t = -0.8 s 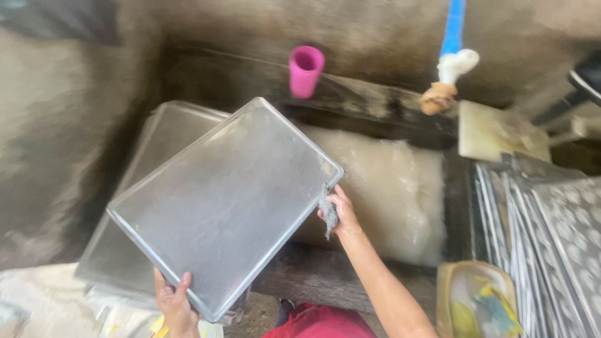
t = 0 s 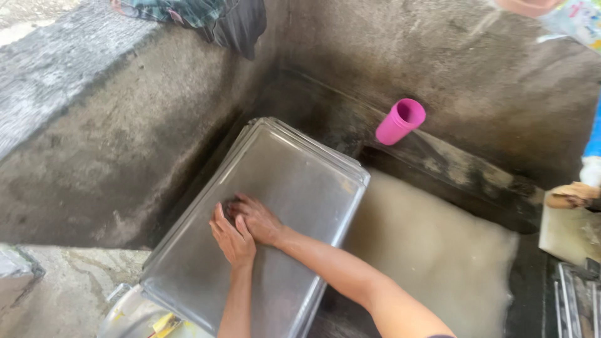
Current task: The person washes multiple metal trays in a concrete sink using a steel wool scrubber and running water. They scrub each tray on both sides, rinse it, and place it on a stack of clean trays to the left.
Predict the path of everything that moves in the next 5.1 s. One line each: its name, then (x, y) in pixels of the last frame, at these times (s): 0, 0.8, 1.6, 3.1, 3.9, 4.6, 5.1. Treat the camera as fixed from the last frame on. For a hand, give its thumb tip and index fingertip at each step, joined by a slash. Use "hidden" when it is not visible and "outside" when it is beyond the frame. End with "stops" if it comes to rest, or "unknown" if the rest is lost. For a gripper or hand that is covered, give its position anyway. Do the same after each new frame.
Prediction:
rectangular metal tray: hidden hidden hidden (335, 247) (347, 236) (356, 235) (352, 233)
steel wool scrubber: (230, 208) (265, 147) (389, 255) hidden hidden hidden hidden
left hand: (242, 213)/(218, 200) (262, 220)/(237, 204) (356, 246)/(349, 230) (295, 215)/(298, 224) (306, 225)/(298, 238) (317, 223)/(306, 234) (312, 222)/(305, 229)
right hand: (243, 212)/(235, 201) (265, 162)/(263, 148) (393, 246)/(382, 238) (322, 228)/(321, 212) (340, 222)/(345, 207) (385, 242)/(392, 234) (322, 222)/(321, 206)

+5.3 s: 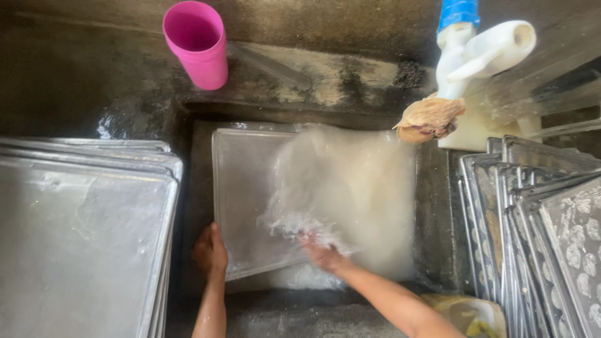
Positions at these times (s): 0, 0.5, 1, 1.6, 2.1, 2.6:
rectangular metal tray: (286, 199) (283, 188) (298, 196) (123, 291) outside (51, 324)
steel wool scrubber: hidden hidden hidden (295, 223) (143, 264) hidden
left hand: (214, 228)/(216, 231) (218, 218)/(219, 227) (249, 218)/(239, 218) outside outside (90, 275)/(30, 264)
right hand: (303, 246)/(297, 234) (279, 147)/(284, 139) (305, 227)/(298, 217) (287, 214)/(290, 187) (135, 263)/(120, 252) outside

